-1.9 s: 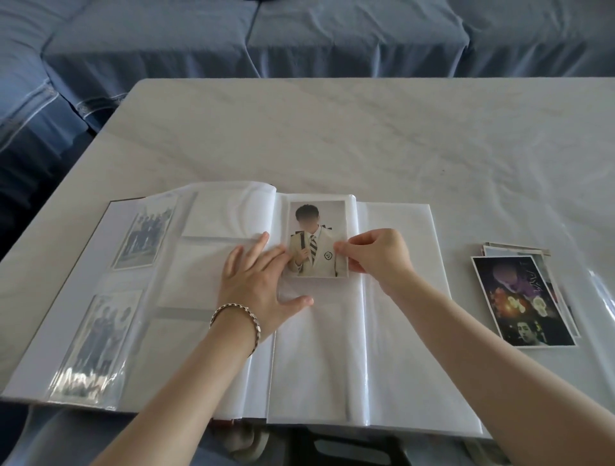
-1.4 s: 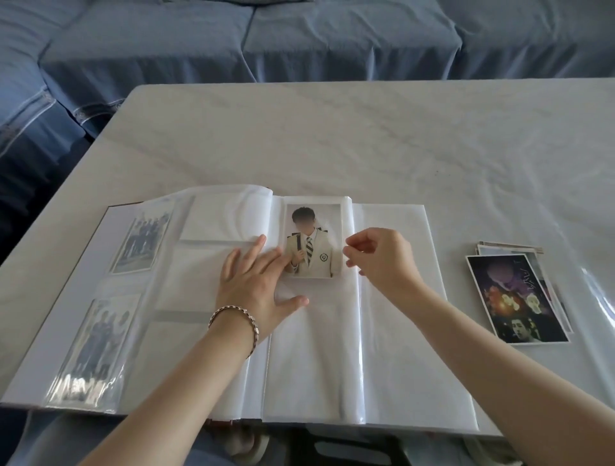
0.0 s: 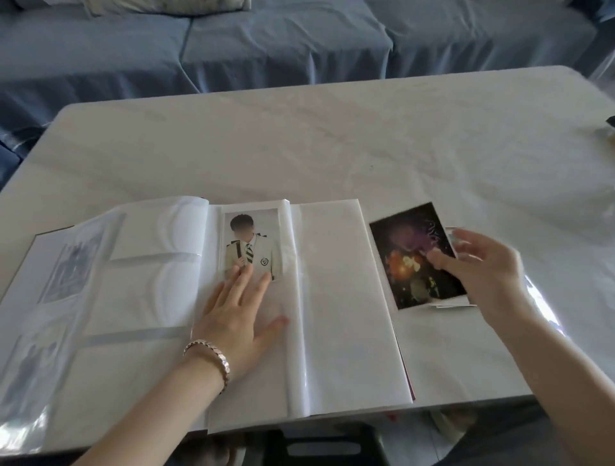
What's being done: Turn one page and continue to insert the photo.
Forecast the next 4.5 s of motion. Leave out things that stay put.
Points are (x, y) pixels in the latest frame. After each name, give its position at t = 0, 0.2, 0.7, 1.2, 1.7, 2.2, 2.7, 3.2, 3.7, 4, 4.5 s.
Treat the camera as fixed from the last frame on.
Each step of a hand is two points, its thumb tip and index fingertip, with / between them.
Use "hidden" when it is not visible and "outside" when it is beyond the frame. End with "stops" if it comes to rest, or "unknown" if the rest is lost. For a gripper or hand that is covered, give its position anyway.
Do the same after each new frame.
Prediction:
dark photo with colorful lanterns: (418, 256) (375, 258) (331, 276) (328, 274) (329, 283) (311, 338) (300, 356) (283, 357) (245, 361) stops
left hand: (291, 312)/(267, 258) (288, 320)/(263, 263) (282, 319)/(258, 269) (278, 317)/(261, 267) (275, 312)/(257, 268) (231, 288)/(258, 268) (223, 292)/(240, 274) (216, 289)/(243, 268) stops
right hand: (425, 251)/(437, 233) (390, 250)/(394, 251) (339, 280)/(350, 292) (335, 282)/(347, 289) (338, 286)/(348, 297) (321, 338)/(324, 333) (309, 357)/(314, 356) (311, 326)/(306, 334) (283, 325)/(281, 338) (290, 330)/(282, 330) (274, 345)/(278, 323)

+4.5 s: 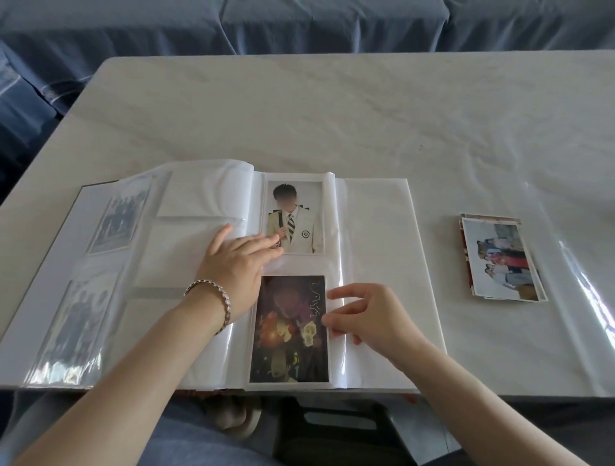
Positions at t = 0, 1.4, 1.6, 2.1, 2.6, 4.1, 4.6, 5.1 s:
pale group photo with woman in red dress: (502, 258) (489, 256) (492, 252) (302, 258) (201, 221) (139, 202) (185, 197) (202, 197)
left hand: (259, 258)/(286, 240) (333, 263)/(338, 232) (334, 263)/(337, 238) (291, 226)/(287, 245) (196, 214)/(185, 205) (107, 207)/(105, 197) (136, 194)/(137, 189) (171, 188)/(158, 191)
right hand: (318, 317)/(323, 296) (470, 257)/(465, 266) (487, 261)/(475, 257) (298, 259)/(289, 221) (250, 201)/(242, 208) (211, 225)/(207, 192) (218, 210)/(229, 172) (261, 174)/(233, 164)

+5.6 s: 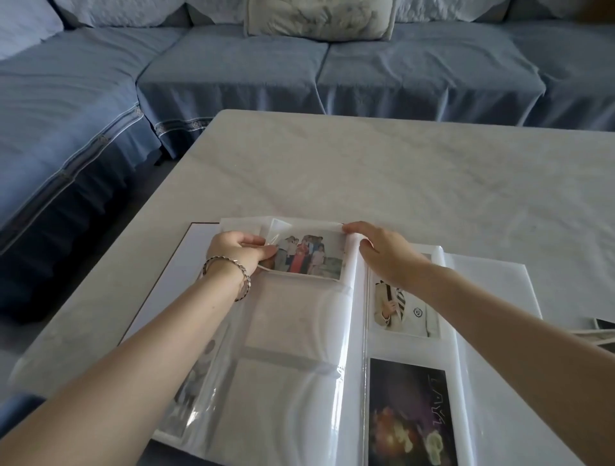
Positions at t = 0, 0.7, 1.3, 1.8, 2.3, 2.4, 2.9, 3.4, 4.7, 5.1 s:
white-bordered large family photo: (614, 388) (614, 388) (614, 388) (614, 388) (614, 388) (614, 388) (614, 388) outside (396, 311) (265, 275)
left hand: (278, 244)/(266, 240) (279, 244)/(267, 245) (276, 245)/(264, 248) (273, 232)/(266, 239) (271, 231)/(264, 240) (271, 243)/(265, 241) (346, 288)/(337, 250) (493, 350)/(483, 312) (400, 354)/(383, 336) (235, 284)/(236, 285)
right hand: (367, 239)/(340, 224) (369, 234)/(343, 218) (371, 234)/(344, 220) (372, 233)/(344, 222) (373, 233)/(344, 220) (371, 236)/(344, 221) (419, 299)/(394, 279) (608, 380)/outside (424, 310)/(415, 312) (370, 304)/(355, 284)

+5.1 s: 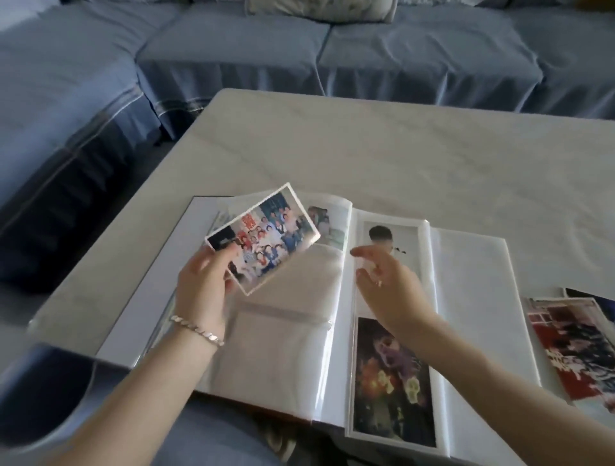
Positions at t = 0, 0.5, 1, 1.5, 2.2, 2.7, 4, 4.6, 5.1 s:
white-bordered large family photo: (262, 238) (211, 246) (188, 251) (211, 275) (259, 274) (281, 279) (291, 274) stops
left hand: (234, 246)/(235, 245) (173, 240)/(184, 234) (152, 252)/(132, 227) (187, 265)/(192, 267) (225, 258)/(228, 252) (246, 257)/(249, 260) (254, 264)/(249, 263) (258, 274)/(248, 243) (351, 290)/(335, 249)
right hand: (357, 267)/(344, 248) (320, 260)/(311, 232) (320, 261)/(311, 234) (320, 260)/(312, 233) (321, 259)/(311, 233) (321, 259)/(312, 234) (328, 243)/(318, 228) (332, 259)/(322, 234) (464, 321)/(446, 313)

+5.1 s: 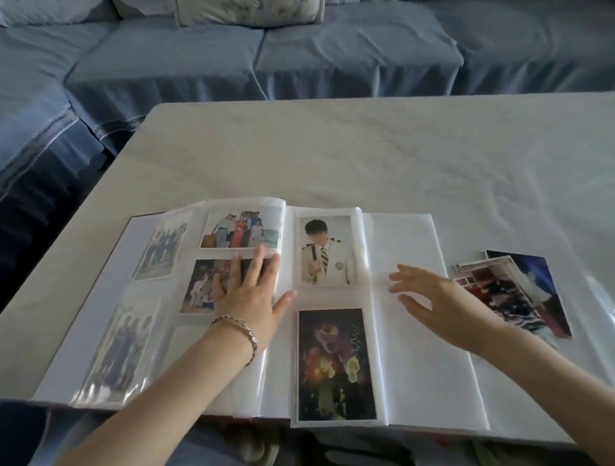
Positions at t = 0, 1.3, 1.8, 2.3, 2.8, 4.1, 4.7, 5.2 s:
group photo with red backdrop: (503, 300) (384, 248) (248, 296) (134, 323) (109, 330) (162, 362) (203, 364) (215, 363)
left hand: (292, 285)/(275, 248) (390, 286)/(373, 271) (215, 290)/(218, 290) (95, 317)/(81, 289) (70, 324)/(55, 298) (138, 346)/(123, 356) (152, 356)/(149, 347) (163, 363)/(164, 366)
right hand: (398, 296)/(384, 292) (418, 255)/(409, 256) (288, 287)/(285, 295) (227, 315)/(221, 272) (219, 328)/(218, 272) (244, 290)/(221, 278) stops

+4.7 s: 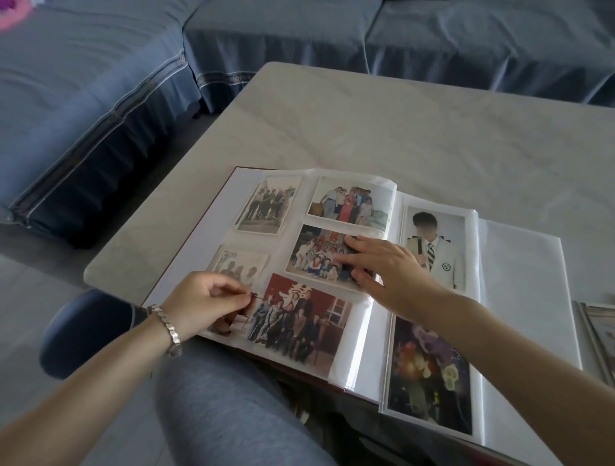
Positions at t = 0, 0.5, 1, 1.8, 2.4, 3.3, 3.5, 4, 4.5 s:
group photo with red backdrop: (295, 323) (307, 326) (302, 324) (309, 324) stops
group photo with red carpet: (603, 338) (603, 338) (603, 338) (603, 338) (603, 338) (603, 338) outside outside outside
left hand: (250, 301)/(251, 293) (260, 311)/(261, 314) (276, 310)/(260, 287) (276, 304)/(263, 304) (264, 284)/(258, 281) (485, 298)/(480, 263) (495, 319)/(485, 274) (472, 316)/(493, 273) (483, 318)/(482, 281)
right hand: (349, 266)/(328, 247) (346, 267)/(326, 247) (354, 261)/(343, 237) (362, 259)/(351, 234) (363, 261)/(353, 235) (599, 331)/(609, 309) (603, 353)/outside outside outside

